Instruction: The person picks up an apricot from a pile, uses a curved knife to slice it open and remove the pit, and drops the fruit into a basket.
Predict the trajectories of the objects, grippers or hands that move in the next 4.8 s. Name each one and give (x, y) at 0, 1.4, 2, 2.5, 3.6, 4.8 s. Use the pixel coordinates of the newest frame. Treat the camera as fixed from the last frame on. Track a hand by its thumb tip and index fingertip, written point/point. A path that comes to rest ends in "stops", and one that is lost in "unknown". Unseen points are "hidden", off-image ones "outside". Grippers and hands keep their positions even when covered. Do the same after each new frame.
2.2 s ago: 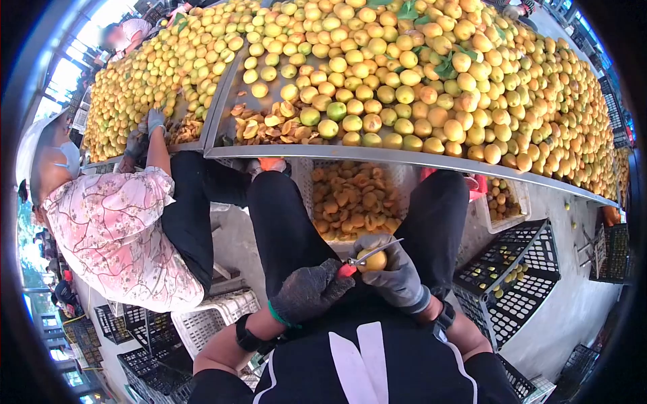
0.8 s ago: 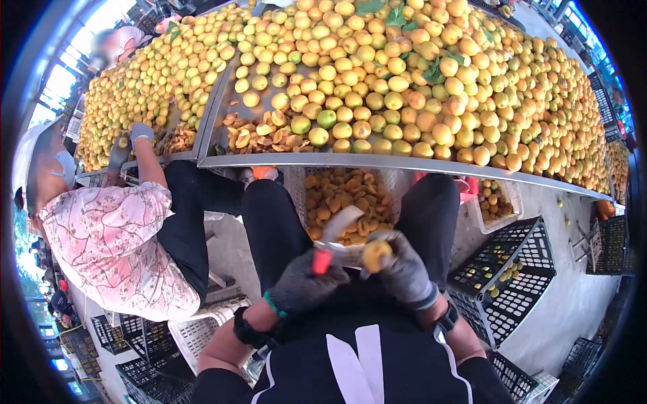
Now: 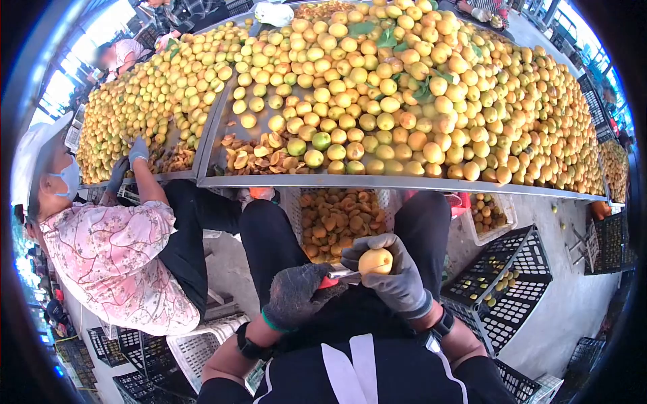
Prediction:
curved knife with red handle: (339, 276) (345, 281) (344, 270) (346, 268) (346, 270) (316, 238)
yellow-orange apricot: (375, 263) (380, 268) (366, 260) (362, 257) (361, 254) (346, 264)
left hand: (342, 292)/(331, 269) (330, 289)/(329, 273) (334, 285)/(331, 267) (337, 283)/(332, 262) (343, 286)/(338, 267) (343, 266)/(337, 245)
right hand: (364, 281)/(371, 243) (368, 291)/(374, 254) (363, 276)/(359, 243) (375, 259)/(351, 238) (368, 264)/(354, 237) (351, 271)/(341, 255)

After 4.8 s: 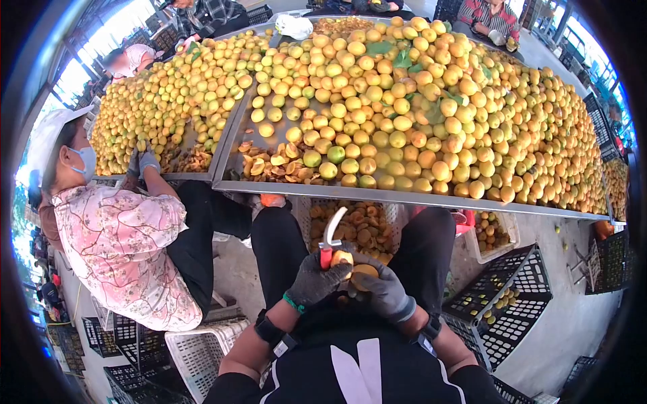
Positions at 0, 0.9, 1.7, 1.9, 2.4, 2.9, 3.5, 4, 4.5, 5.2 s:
curved knife with red handle: (328, 242) (321, 241) (318, 235) (312, 234) (309, 238) (305, 239) (296, 247) (302, 245) (307, 242) (298, 233)
yellow-orange apricot: (355, 269) (354, 305) (355, 295) (359, 284) (361, 295) (362, 291) (360, 290) (354, 295) (353, 293) (350, 279)
left hand: (352, 271)/(347, 251) (354, 265)/(359, 250) (350, 248)/(349, 229) (339, 238)/(340, 229) (330, 244)/(339, 244) (320, 232)/(332, 232) (314, 239)/(318, 244) (323, 241)/(327, 245) (324, 235)/(335, 244) (316, 218)/(328, 230)
right hand: (359, 276)/(350, 260) (351, 297)/(334, 293) (352, 289)/(339, 289) (347, 290)/(347, 275) (360, 294)/(348, 279) (354, 298)/(351, 281) (351, 300)/(346, 277) (348, 296)/(344, 283) (346, 308)/(347, 279) (345, 288)/(341, 271)

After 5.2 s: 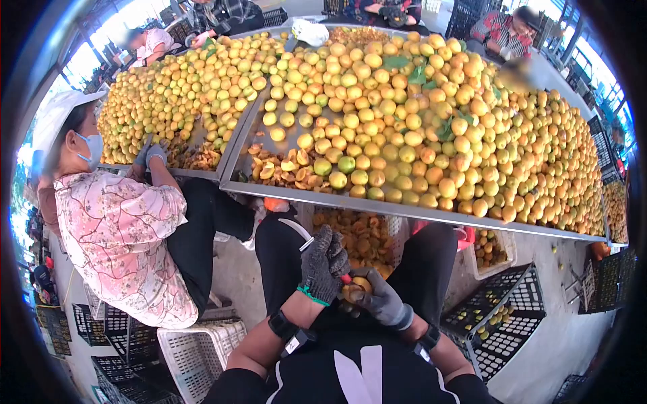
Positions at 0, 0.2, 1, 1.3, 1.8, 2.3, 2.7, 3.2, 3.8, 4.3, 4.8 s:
curved knife with red handle: (308, 240) (287, 201) (209, 187) (264, 198) (283, 196) (286, 196) (290, 197) (282, 196) (287, 200) (299, 205) (309, 204)
yellow-orange apricot: (357, 288) (348, 244) (324, 206) hidden hidden hidden hidden hidden hidden hidden hidden
green apricot: (346, 165) (346, 165) (346, 165) (346, 165) (346, 165) (346, 165) (353, 167) (364, 170) (377, 175) hidden hidden
yellow-green apricot: (338, 180) (338, 180) (338, 180) (338, 180) (338, 180) (338, 180) (338, 180) (324, 169) (362, 161) (458, 222) hidden
left hand: (328, 226)/(339, 239) (309, 188)/(316, 201) (209, 170)/(220, 169) (273, 188)/(280, 194) (297, 196)/(298, 200) (302, 193)/(302, 197) (306, 194)/(304, 203) (298, 191)/(299, 201) (306, 200)/(305, 200) (318, 208)/(317, 210) (326, 207)/(325, 211)
right hand: (352, 296)/(347, 280) (346, 238)/(341, 234) (322, 208)/(313, 197) (365, 212)/(356, 204) (365, 169)/(365, 155) (360, 172)/(354, 158) (336, 162)/(327, 150) (316, 156)/(310, 150) (368, 142)/(357, 151) (453, 209)/(460, 194) (490, 225)/(492, 214)

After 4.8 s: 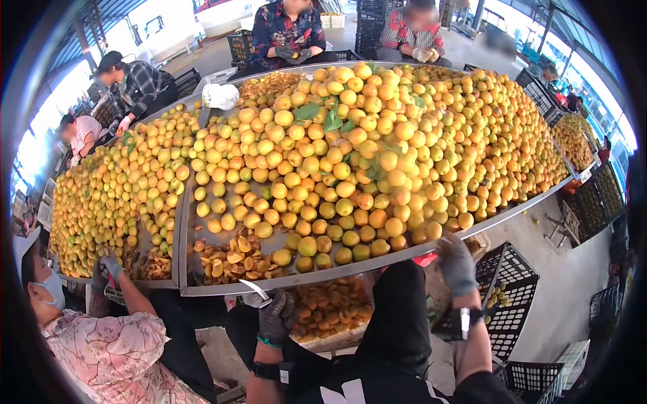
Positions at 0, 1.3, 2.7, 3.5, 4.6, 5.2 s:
curved knife with red handle: (266, 299) (270, 298) (269, 306) (236, 325) (249, 323) (262, 326)
left hand: (282, 296)/(283, 300) (288, 297)/(288, 299) (268, 298)/(285, 300) (238, 325)/(244, 329) (262, 324)/(264, 326) (276, 325)/(277, 326)
right hand: (449, 249)/(447, 237) (488, 265)/(485, 258) (481, 298)/(479, 296) (333, 219)/(327, 212) (335, 248)/(330, 224) (321, 253)/(310, 236)

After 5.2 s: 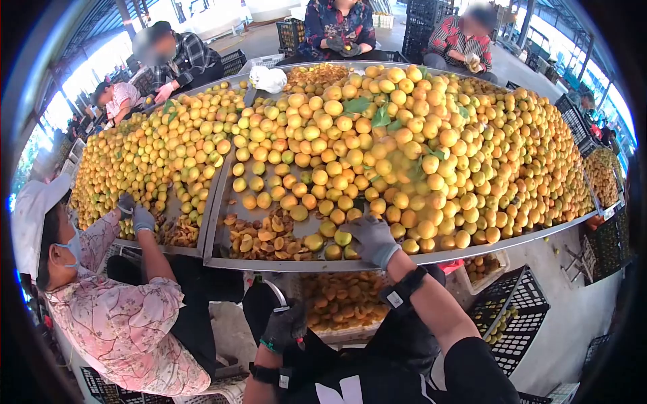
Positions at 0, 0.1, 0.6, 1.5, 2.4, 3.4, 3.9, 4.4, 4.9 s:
curved knife with red handle: (283, 306) (281, 305) (296, 304) (352, 314) (359, 326) (364, 344) (360, 344) (365, 349) (359, 361)
pale greenish-yellow apricot: (343, 237) (341, 236) (370, 245) (370, 307) (374, 327) (375, 337) (373, 339) (380, 348) (362, 347)
left hand: (298, 306)/(298, 308) (298, 307)/(297, 309) (314, 304)/(314, 311) (348, 332)/(342, 321) (353, 346)/(346, 333) (359, 360)/(358, 346) (356, 360)/(352, 341) (371, 374)/(374, 364) (397, 349)/(401, 324)
right hand: (354, 243)/(346, 225) (347, 244)/(341, 228) (382, 240)/(370, 231) (375, 313)/(365, 295) (372, 349)/(367, 322) (363, 356)/(361, 344) (363, 356)/(362, 338) (371, 367)/(367, 350) (367, 367)/(367, 345)

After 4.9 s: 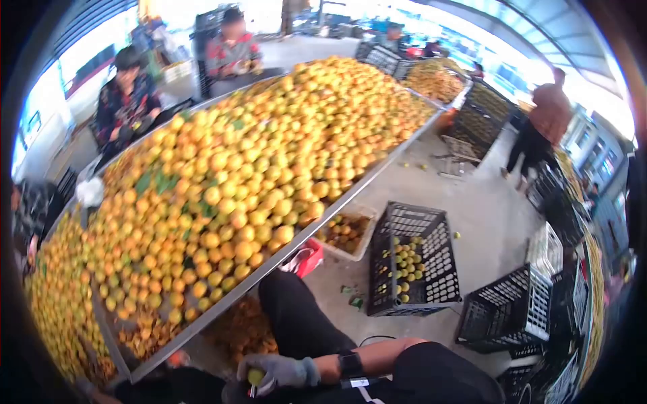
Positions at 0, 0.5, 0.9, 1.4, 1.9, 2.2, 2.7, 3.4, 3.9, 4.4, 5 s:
curved knife with red handle: (253, 390) (226, 365) (212, 377) (239, 390) (239, 392) (242, 389) (251, 375) (251, 379) (249, 375) stops
pale greenish-yellow apricot: (256, 377) (241, 365) (245, 359) (238, 370) (236, 376) (235, 379) (237, 369) (236, 368) (237, 363) (233, 366) (240, 363)
left hand: (277, 363)/(262, 342) (257, 367)/(241, 351) (231, 395)/(218, 386) (247, 401)/(231, 392) (246, 398)/(233, 397) (250, 397)/(235, 395) (262, 386)/(247, 376) (261, 388)/(243, 375) (256, 385)/(238, 371) (257, 387)/(242, 374) (252, 385)/(237, 371)
right hand: (257, 392)/(242, 375) (244, 383)/(230, 363) (250, 373)/(235, 348) (246, 384)/(228, 363) (241, 389)/(226, 368) (241, 391)/(225, 371) (240, 367)/(227, 362) (236, 377)/(225, 360) (236, 363)/(228, 363) (234, 366)/(226, 366) (239, 362)/(232, 361)

